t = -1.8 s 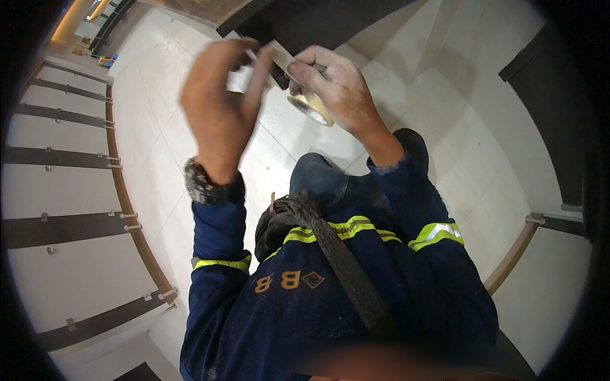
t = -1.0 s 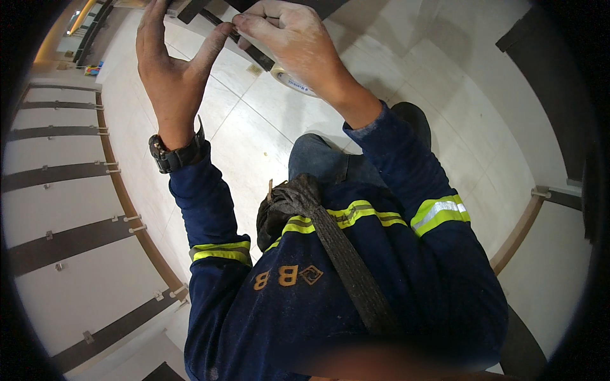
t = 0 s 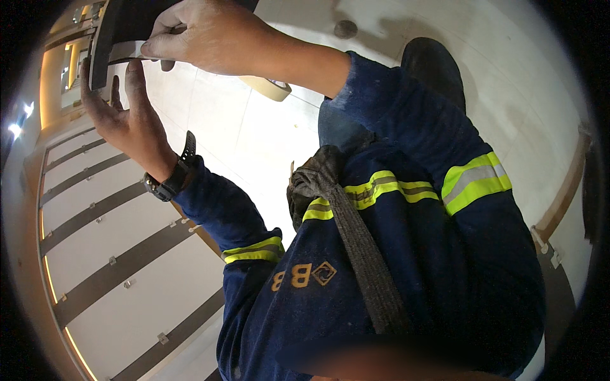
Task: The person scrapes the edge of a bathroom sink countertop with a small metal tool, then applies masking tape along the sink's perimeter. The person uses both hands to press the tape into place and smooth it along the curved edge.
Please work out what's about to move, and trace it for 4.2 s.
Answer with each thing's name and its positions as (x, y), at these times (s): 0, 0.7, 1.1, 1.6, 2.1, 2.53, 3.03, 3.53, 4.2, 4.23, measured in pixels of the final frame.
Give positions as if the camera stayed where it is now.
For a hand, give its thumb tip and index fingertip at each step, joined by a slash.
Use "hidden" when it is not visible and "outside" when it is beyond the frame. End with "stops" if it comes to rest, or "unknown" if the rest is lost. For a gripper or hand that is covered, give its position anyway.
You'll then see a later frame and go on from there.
roll of cream masking tape: (266, 86) (262, 86) (244, 77) (265, 78) (259, 83) (248, 80) (249, 77) (260, 73) (268, 67) (269, 67)
left hand: (137, 63)/(94, 64) (134, 67)/(86, 66) (131, 70)/(77, 69) (126, 58)/(89, 61) (133, 58)/(92, 61) (122, 68)/(81, 65) (120, 67)/(84, 60) (119, 68)/(80, 66) (117, 73)/(85, 66) (118, 72)/(85, 64)
right hand: (144, 56)/(156, 57) (145, 45)/(163, 57) (141, 46)/(162, 56) (141, 44)/(161, 53) (141, 47)/(160, 55) (142, 46)/(164, 55) (188, 48)/(200, 45) (250, 65)/(249, 44) (252, 63)/(257, 52) (251, 63)/(257, 51)

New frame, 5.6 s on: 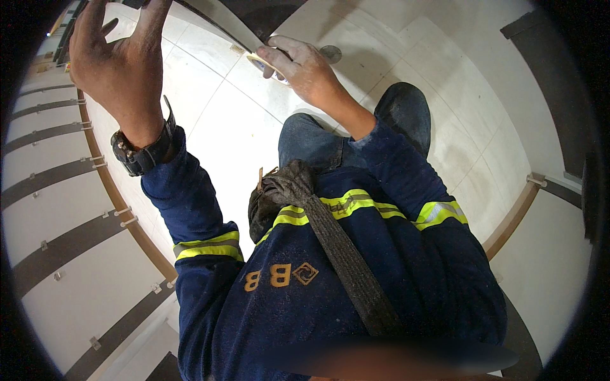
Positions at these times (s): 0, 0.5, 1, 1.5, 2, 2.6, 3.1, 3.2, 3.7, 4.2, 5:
roll of cream masking tape: (269, 69) (268, 66) (273, 66) (261, 70) (267, 79) (325, 83) (337, 69) (336, 73) (288, 50) (255, 33) (253, 32)
left hand: outside outside (224, 10)/(118, 0) (267, 45)/(169, 20) (273, 54)/(187, 24) (277, 80)/(256, 62) (313, 67)/(303, 63) (304, 58)/(297, 57) outside outside outside
right hand: (258, 52)/(263, 55) (260, 52)/(262, 53) (256, 52)/(262, 61) (262, 55)/(258, 58) (269, 50)/(261, 54) (316, 79)/(303, 63) (322, 91)/(316, 35) (322, 89)/(316, 35) (272, 24)/(264, 19) outside/(229, 1) outside/(223, 4)

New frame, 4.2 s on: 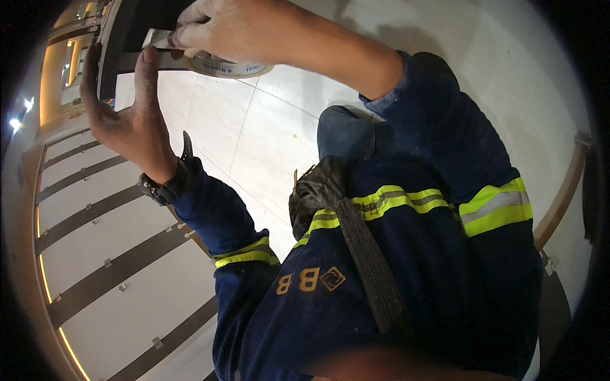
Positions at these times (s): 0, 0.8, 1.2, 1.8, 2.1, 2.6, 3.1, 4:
roll of cream masking tape: (229, 63) (230, 61) (229, 67) (281, 70) (274, 71) (275, 67) (279, 75) (345, 87)
left hand: (152, 48)/(101, 49) (133, 52)/(104, 53) (126, 52)/(102, 52) (120, 53)/(98, 55) (119, 55)/(96, 58) (160, 51)/(79, 86) (260, 64)/(187, 67) (278, 52)/(180, 58)
right hand: (177, 38)/(196, 45) (169, 41)/(193, 48) (214, 36)/(215, 45) (275, 68)/(272, 55) (267, 68)/(269, 60) (262, 66)/(262, 65) (258, 65)/(257, 70) (326, 80)/(329, 85)

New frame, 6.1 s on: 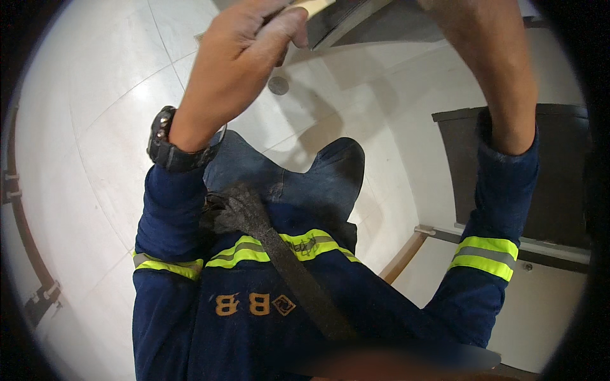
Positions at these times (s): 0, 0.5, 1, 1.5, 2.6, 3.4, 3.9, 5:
roll of cream masking tape: (303, 10) outside outside outside (268, 115) (352, 144) (376, 141) (312, 73)
left hand: (304, 9)/outside outside outside outside (257, 127)/(267, 95) (341, 145)/(322, 72) (345, 102)/(342, 99) outside

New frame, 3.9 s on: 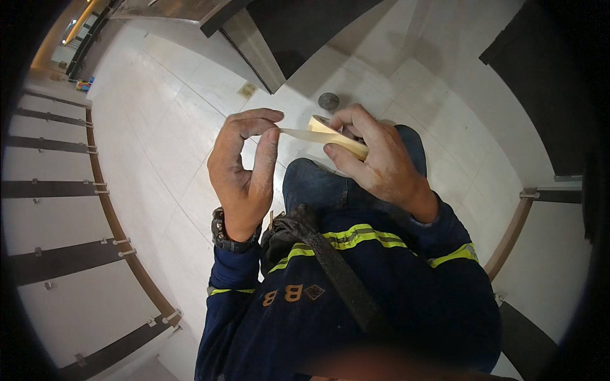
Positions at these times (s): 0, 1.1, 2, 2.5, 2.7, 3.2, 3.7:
roll of cream masking tape: (338, 137) (260, 119) (249, 117) (256, 127) (301, 113) hidden outside
left hand: (276, 132)/(274, 131) (201, 61)/(200, 53) (198, 42)/(191, 43) (206, 126)/(229, 120) (157, 111)/(167, 89) outside (151, 1)/outside
right hand: (329, 153)/(328, 129) (250, 144)/(252, 98) (249, 142)/(259, 110) (258, 163)/(257, 149) (315, 163)/(306, 149) outside outside

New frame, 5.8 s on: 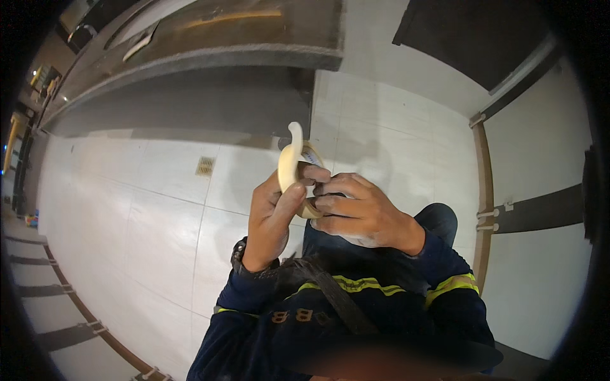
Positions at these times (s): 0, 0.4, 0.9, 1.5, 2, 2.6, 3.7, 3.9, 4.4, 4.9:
roll of cream masking tape: (299, 177) (302, 174) (291, 171) (310, 158) (300, 139) (316, 134) (305, 135) (305, 134) (317, 140) (303, 134)
left hand: (299, 187)/(314, 176) (325, 197)/(327, 188) (309, 179)/(302, 174) (296, 129)/(288, 112) (285, 81)/(283, 74) (285, 64)/(285, 63) (290, 62)/(294, 75) (282, 59)/(287, 73) (294, 53)/(301, 71) (289, 60)/(289, 75)
right hand: (328, 227)/(321, 225) (333, 147)/(329, 141) (310, 103)/(312, 93) (305, 115)/(295, 100) (312, 105)/(316, 87) (327, 87)/(328, 92) (308, 74)/(311, 78) (311, 66)/(319, 66) (322, 54)/(321, 45) (325, 80)/(333, 76)

